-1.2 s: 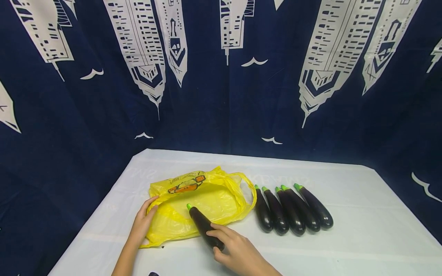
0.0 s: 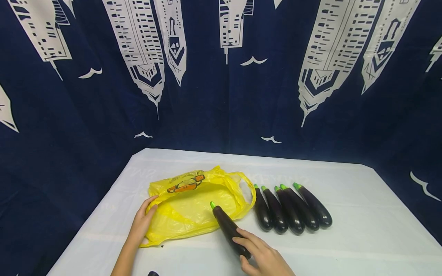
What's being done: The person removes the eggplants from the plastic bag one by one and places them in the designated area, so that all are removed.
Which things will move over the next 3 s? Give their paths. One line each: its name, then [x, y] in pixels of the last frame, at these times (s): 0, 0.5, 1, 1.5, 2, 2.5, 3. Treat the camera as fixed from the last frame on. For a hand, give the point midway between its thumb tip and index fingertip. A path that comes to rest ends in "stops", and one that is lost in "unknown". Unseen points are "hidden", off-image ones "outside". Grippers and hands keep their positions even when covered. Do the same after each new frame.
dark purple eggplant with green stem: [230, 230] [244, 228] [267, 211] [288, 203] [308, 198] [328, 197] hidden
right hand: [240, 249] [255, 247] [277, 228] [298, 215] [318, 206] [338, 203] unknown

